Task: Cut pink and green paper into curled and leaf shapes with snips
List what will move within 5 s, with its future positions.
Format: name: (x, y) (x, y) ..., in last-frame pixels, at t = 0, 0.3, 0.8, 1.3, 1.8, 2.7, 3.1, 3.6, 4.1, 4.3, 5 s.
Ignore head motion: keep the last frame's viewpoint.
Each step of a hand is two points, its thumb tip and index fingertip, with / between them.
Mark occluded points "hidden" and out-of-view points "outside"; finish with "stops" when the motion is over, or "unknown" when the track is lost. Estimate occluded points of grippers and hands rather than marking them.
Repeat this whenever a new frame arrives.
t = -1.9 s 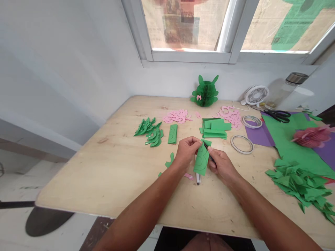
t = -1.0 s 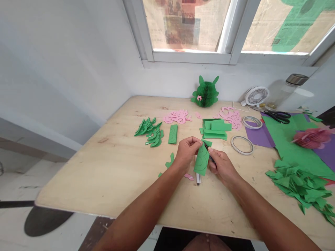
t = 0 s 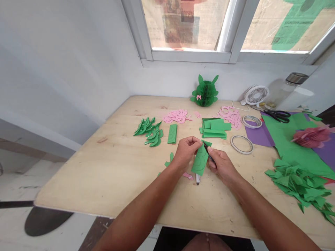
folded green paper with traced outline: (200, 159) (199, 160) (198, 161) (197, 162) (196, 162) (196, 161) (199, 157) (206, 156) (206, 154) (205, 148) (210, 145)
small thread snips: (209, 155) (209, 155) (209, 155) (209, 155) (208, 156) (210, 153) (211, 149) (217, 147) (218, 146) (223, 144) (224, 146)
left hand: (204, 143)/(202, 146) (204, 143)/(201, 147) (204, 144)/(202, 148) (204, 146)/(201, 149) (204, 145)/(201, 149) (203, 144)/(200, 148) (203, 140)/(199, 143) (202, 141)/(198, 143) (208, 148)/(205, 150) (205, 143)/(201, 147) (201, 147)/(211, 141)
right hand: (207, 147)/(212, 162) (207, 147)/(212, 162) (207, 147)/(211, 161) (207, 148)/(207, 159) (207, 148)/(207, 160) (209, 146)/(205, 157) (204, 152)/(205, 156) (207, 151)/(210, 152) (209, 148)/(210, 152) (214, 144)/(215, 149) (215, 146)/(216, 150)

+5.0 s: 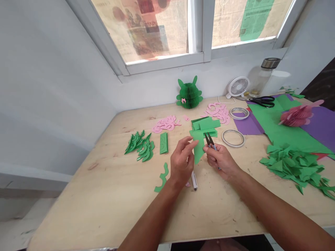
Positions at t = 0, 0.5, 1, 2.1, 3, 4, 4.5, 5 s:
folded green paper with traced outline: (198, 147) (197, 146) (194, 147) (191, 147) (190, 146) (177, 142) (181, 144) (181, 145)
small thread snips: (212, 145) (211, 144) (209, 145) (208, 146) (211, 143) (203, 155) (202, 159) (202, 158)
left hand: (190, 151)/(198, 143) (197, 149)/(196, 151) (184, 146)/(190, 144) (195, 147)/(193, 149) (196, 148)/(195, 150) (186, 142)/(184, 145) (189, 144)/(190, 148) (190, 144)/(191, 148)
right hand: (203, 147)/(207, 151) (202, 147)/(205, 151) (204, 146)/(209, 155) (200, 152)/(203, 153) (202, 147)/(206, 149) (201, 147)/(198, 156) stops

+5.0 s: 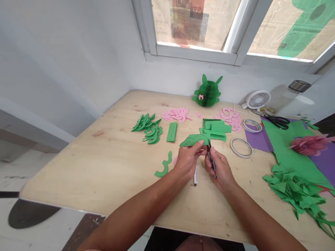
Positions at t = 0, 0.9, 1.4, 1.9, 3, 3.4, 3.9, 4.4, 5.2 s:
right hand: (211, 148)/(206, 158) (211, 147)/(209, 163) (210, 147)/(208, 161) (211, 147)/(209, 162) (211, 147)/(210, 164) (212, 147)/(208, 161) (211, 147)/(206, 158) stops

